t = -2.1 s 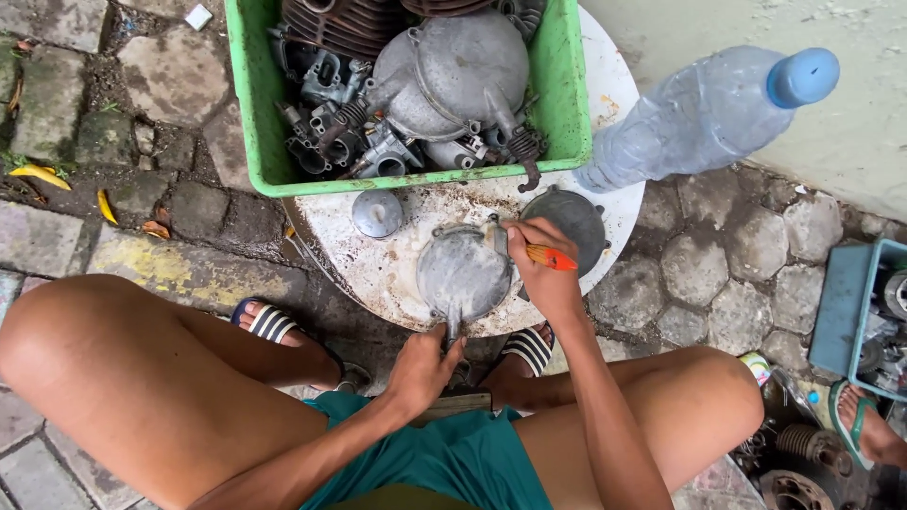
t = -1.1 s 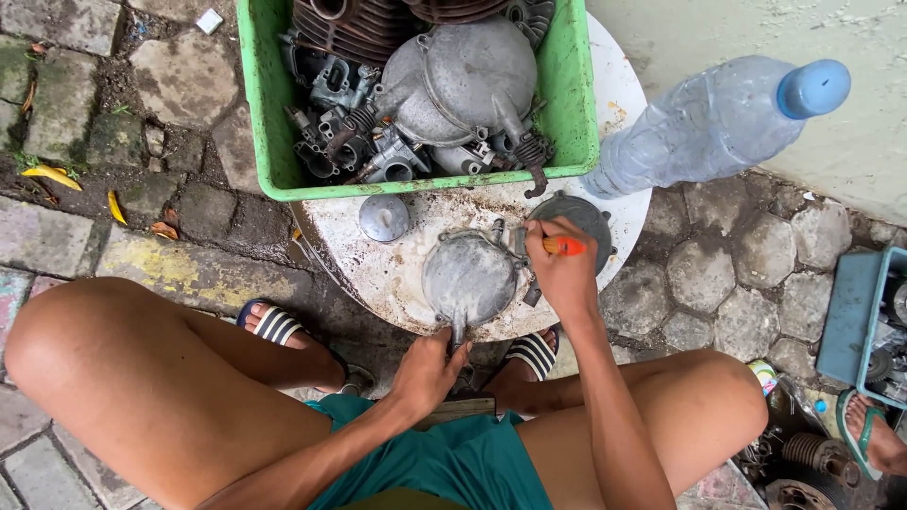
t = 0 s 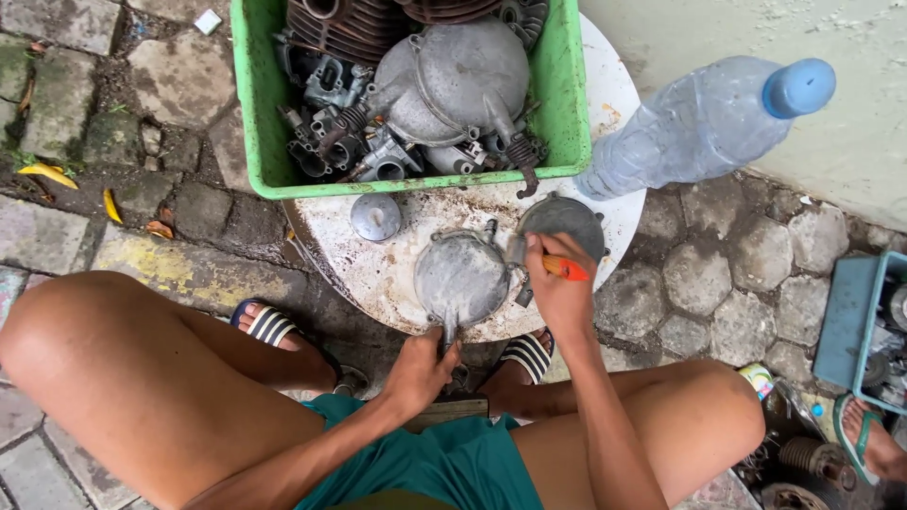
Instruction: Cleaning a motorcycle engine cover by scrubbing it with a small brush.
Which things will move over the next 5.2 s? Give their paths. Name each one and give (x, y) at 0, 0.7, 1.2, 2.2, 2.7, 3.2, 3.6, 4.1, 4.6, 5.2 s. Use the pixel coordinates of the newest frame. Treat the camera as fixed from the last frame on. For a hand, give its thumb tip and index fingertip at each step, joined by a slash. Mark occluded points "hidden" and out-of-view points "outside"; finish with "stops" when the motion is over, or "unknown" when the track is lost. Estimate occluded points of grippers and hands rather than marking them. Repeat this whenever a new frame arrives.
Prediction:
small brush with orange-tipped handle: (547, 262) (528, 288) (510, 325) (499, 347) (502, 317) (495, 290) (485, 267) (431, 311) (438, 334) (484, 324)
light grey round engine cover: (462, 280) (446, 272) stops
left hand: (459, 348)/(454, 356) (430, 330)/(418, 319) (427, 331)/(414, 321) stops
right hand: (530, 242)/(523, 244) (516, 264)/(505, 260) (505, 299)/(494, 294) (490, 309)/(483, 300) (487, 294)/(492, 278) (475, 275)/(478, 256) (462, 249)/(456, 249) (400, 306)/(405, 289) (416, 315)/(415, 305) (458, 297)/(456, 290)

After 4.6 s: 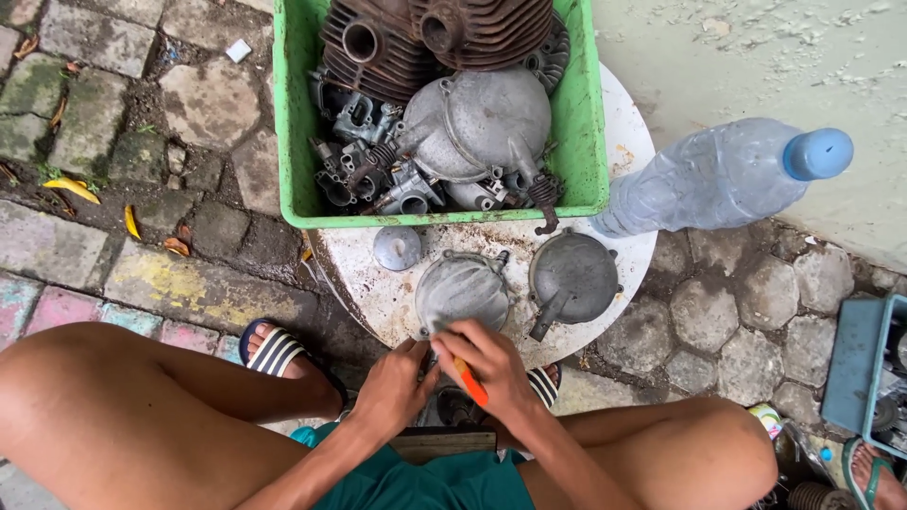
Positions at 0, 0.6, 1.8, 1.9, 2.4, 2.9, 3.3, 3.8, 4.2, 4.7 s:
small brush with orange-tipped handle: (458, 364) (501, 356) (500, 274) (487, 277) (457, 288) (455, 296) (487, 299) (504, 323) (522, 329) (539, 305)
right hand: (436, 344)/(436, 334) (478, 327)/(474, 320) (479, 281)/(483, 262) (476, 283)/(476, 262) (446, 300)/(445, 266) (435, 305)/(439, 294) (463, 300)/(466, 297) (484, 325)/(487, 321) (494, 331)/(509, 327) (531, 289)/(530, 301)

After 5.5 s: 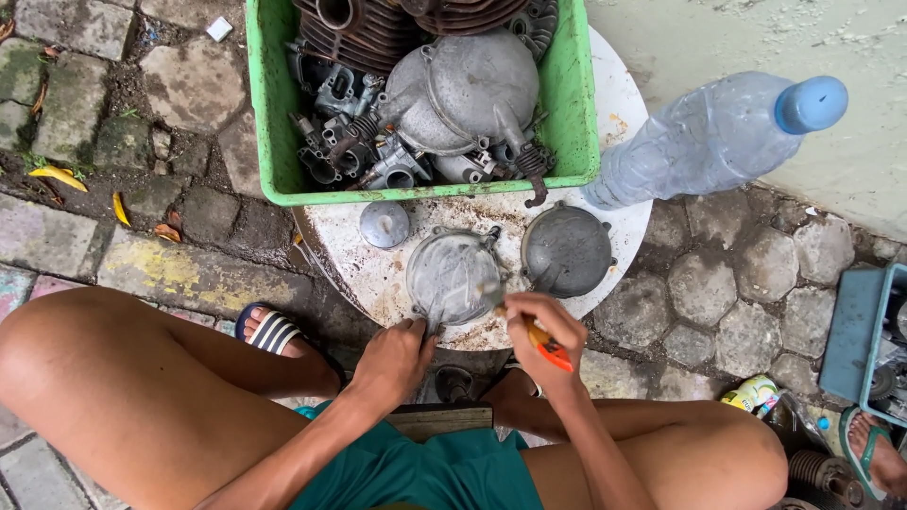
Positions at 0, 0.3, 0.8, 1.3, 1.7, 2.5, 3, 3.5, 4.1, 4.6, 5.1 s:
small brush with orange-tipped handle: (531, 331) (495, 341) (489, 326) (488, 310) (485, 275) (451, 300) (444, 296) (467, 296) (496, 302) (489, 334) (522, 323)
right hand: (516, 312)/(506, 310) (476, 323)/(470, 316) (470, 317)/(459, 309) (459, 297)/(449, 293) (470, 260)/(465, 250) (426, 291)/(421, 290) (422, 288)/(414, 287) (440, 285)/(430, 291) (473, 290)/(465, 299) (468, 320)/(459, 326) (502, 307)/(490, 308)

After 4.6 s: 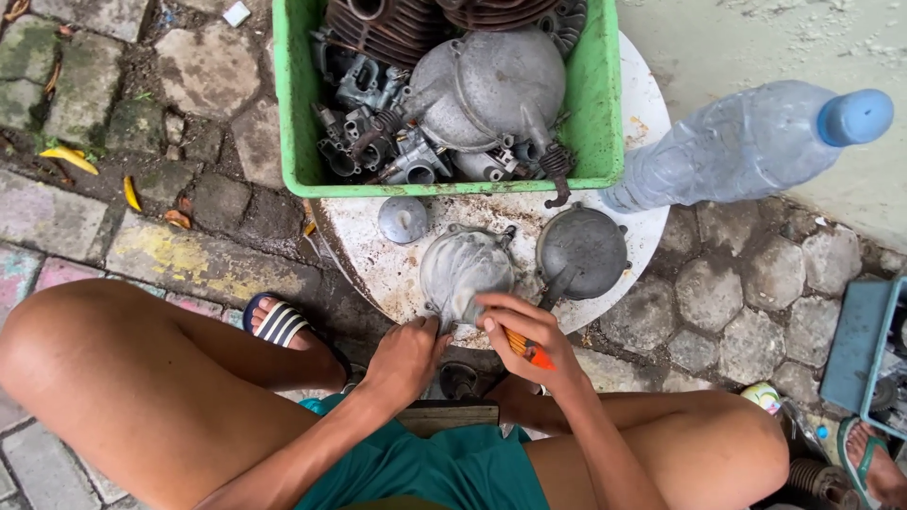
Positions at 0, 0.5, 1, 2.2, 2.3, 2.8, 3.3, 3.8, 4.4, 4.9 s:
small brush with orange-tipped handle: (507, 334) (540, 324) (548, 341) (561, 271) (554, 272) (545, 260) (563, 269) (565, 294) (512, 366) (507, 378)
right hand: (487, 320)/(477, 326) (521, 308)/(508, 308) (533, 320)/(518, 326) (548, 258)/(543, 245) (536, 263)/(531, 250) (523, 242)/(525, 238) (555, 249)/(543, 247) (551, 280)/(543, 269) (503, 345)/(495, 343) (497, 354)/(492, 344)

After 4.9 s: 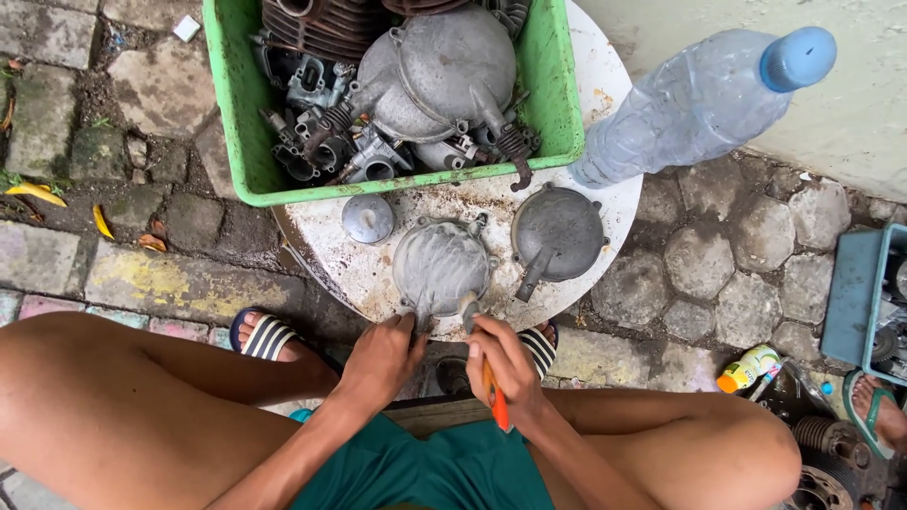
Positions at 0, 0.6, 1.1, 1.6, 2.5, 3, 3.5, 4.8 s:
small brush with orange-tipped handle: (486, 368) (462, 385) (480, 386) (498, 359) (515, 322) (497, 304) (462, 279) (477, 279)
right hand: (474, 345)/(469, 335) (454, 366)/(445, 359) (461, 370)/(463, 355) (471, 342)/(476, 332) (501, 299)/(494, 291) (477, 283)/(469, 279) (436, 260)/(432, 262) (454, 256)/(450, 267)

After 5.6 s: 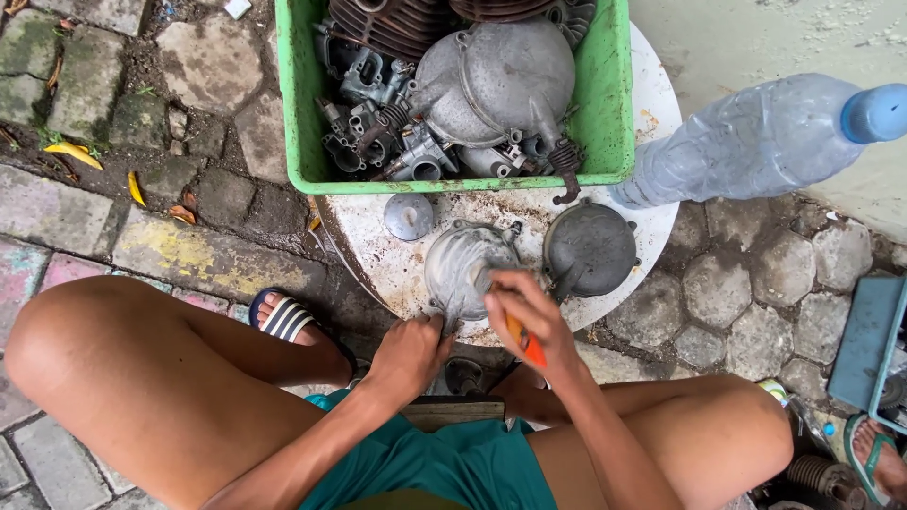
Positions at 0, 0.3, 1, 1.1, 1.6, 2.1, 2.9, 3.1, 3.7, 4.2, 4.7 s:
small brush with orange-tipped handle: (510, 320) (501, 342) (489, 332) (476, 336) (448, 325) (496, 346) (482, 388) (494, 390) (474, 403) (483, 399) (503, 385)
left hand: (450, 336)/(438, 323) (451, 343)/(436, 328) (449, 346)/(432, 334) (448, 343)/(430, 346) (443, 347)/(415, 364) (448, 344)/(430, 336) (435, 320)/(431, 339) (434, 322)/(440, 330) stops
right hand: (489, 300)/(486, 307) (476, 327)/(478, 334) (463, 315)/(465, 315) (449, 330)/(456, 333) (419, 326)/(444, 331) (475, 330)/(469, 336) (474, 371)/(465, 360) (499, 373)/(477, 369) (473, 378)/(458, 372) (482, 375)/(468, 369) (507, 366)/(495, 352)

